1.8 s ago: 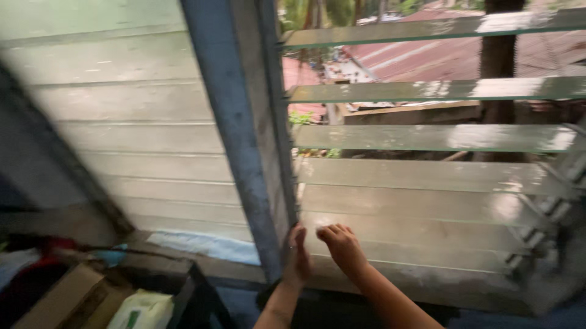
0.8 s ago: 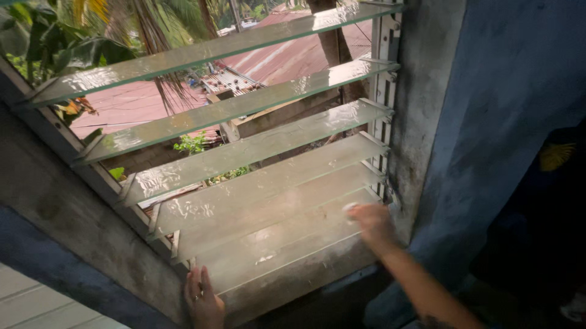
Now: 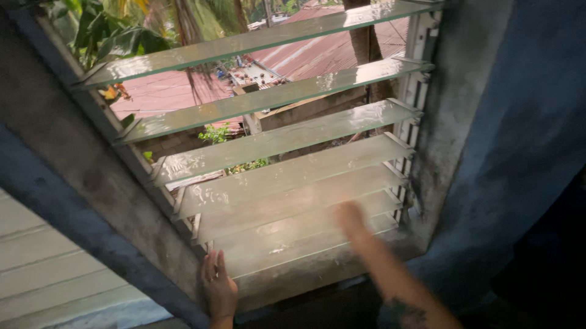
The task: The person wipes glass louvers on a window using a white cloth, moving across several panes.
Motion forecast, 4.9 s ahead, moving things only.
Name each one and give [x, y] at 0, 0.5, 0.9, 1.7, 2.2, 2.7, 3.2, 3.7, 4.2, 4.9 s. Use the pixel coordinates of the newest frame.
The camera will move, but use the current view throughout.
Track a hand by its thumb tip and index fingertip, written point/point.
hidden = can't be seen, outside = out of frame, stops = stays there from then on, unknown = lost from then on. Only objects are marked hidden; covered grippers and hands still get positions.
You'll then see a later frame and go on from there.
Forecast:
white cloth: [344, 207] [365, 186] [240, 232] [242, 225] [301, 221] [372, 221] [359, 225] [309, 263] [339, 246] [345, 260]
left hand: [222, 274]/[220, 252] [218, 274]/[213, 250] [218, 275]/[214, 250] [214, 279]/[212, 253] [214, 280]/[210, 254] [216, 280]/[214, 254] [234, 291]/[220, 266] [293, 259]/[286, 235] [327, 257]/[322, 238] [330, 260]/[321, 247]
right hand: [334, 210]/[339, 211] [359, 187]/[358, 185] [253, 240]/[246, 240] [237, 237]/[236, 232] [309, 230]/[298, 227] [382, 224]/[376, 214] [372, 217]/[363, 212] [323, 253]/[315, 246] [355, 235]/[348, 234] [361, 238]/[353, 239]

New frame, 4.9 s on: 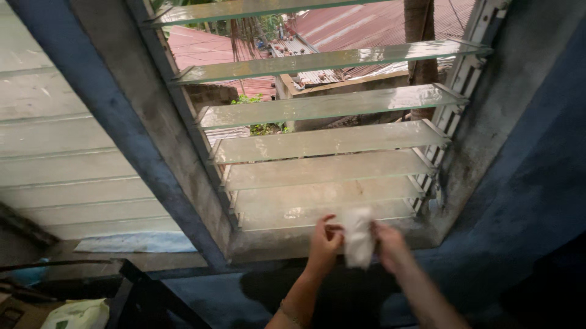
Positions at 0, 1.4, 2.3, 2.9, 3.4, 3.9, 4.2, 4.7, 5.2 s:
white cloth: [358, 238] [389, 190] [356, 179] [383, 181] [281, 185] [245, 203] [242, 194] [253, 205] [404, 189]
left hand: [344, 233]/[337, 220] [242, 224]/[232, 208] [244, 230]/[230, 209] [243, 229]/[230, 208] [248, 233]/[231, 209] [241, 225]/[213, 207] [237, 231]/[213, 204] [238, 220]/[216, 200] [240, 227]/[226, 207]
right hand: [378, 220]/[370, 220] [378, 194]/[384, 186] [341, 190]/[340, 185] [372, 188]/[373, 180] [270, 197]/[274, 196] [240, 225]/[236, 212] [235, 205]/[239, 205] [250, 223]/[244, 210] [386, 193]/[388, 185]

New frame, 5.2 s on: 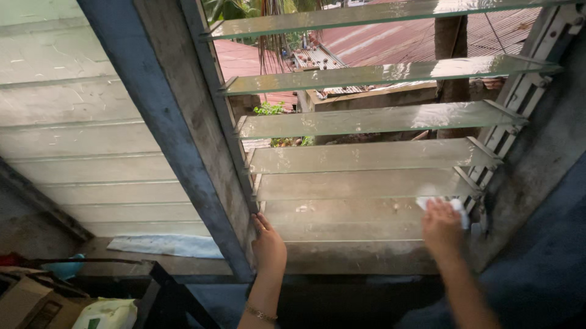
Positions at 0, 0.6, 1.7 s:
white cloth: [443, 207] [403, 237] [371, 211]
right hand: [423, 211]/[425, 202] [415, 233]/[408, 223] [395, 210]/[385, 201]

